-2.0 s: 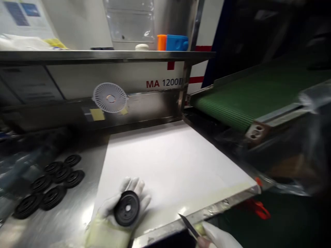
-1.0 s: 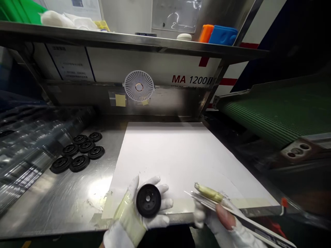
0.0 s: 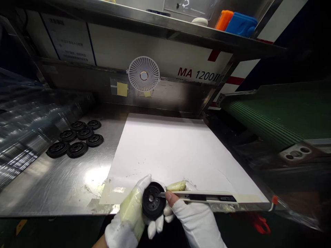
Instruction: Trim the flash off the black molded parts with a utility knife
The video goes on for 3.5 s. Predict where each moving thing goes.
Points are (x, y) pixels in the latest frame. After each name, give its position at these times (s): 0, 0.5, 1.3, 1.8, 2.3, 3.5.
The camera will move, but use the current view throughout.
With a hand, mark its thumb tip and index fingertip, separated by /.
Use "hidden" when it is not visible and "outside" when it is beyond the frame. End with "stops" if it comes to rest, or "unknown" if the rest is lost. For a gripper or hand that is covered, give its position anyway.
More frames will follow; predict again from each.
black round molded part: (154, 200) (154, 201) (155, 203) (156, 202) (157, 195) (163, 207)
utility knife: (199, 197) (199, 198) (199, 199) (200, 200) (209, 199) (202, 192)
left hand: (149, 175)/(167, 211) (151, 176)/(166, 210) (151, 177)/(166, 215) (150, 175)/(170, 214) (162, 191)/(158, 182) (172, 211)/(175, 205)
right hand: (167, 189)/(166, 205) (168, 195)/(166, 209) (171, 193)/(167, 201) (171, 194)/(169, 212) (181, 187)/(180, 192) (184, 191)/(182, 204)

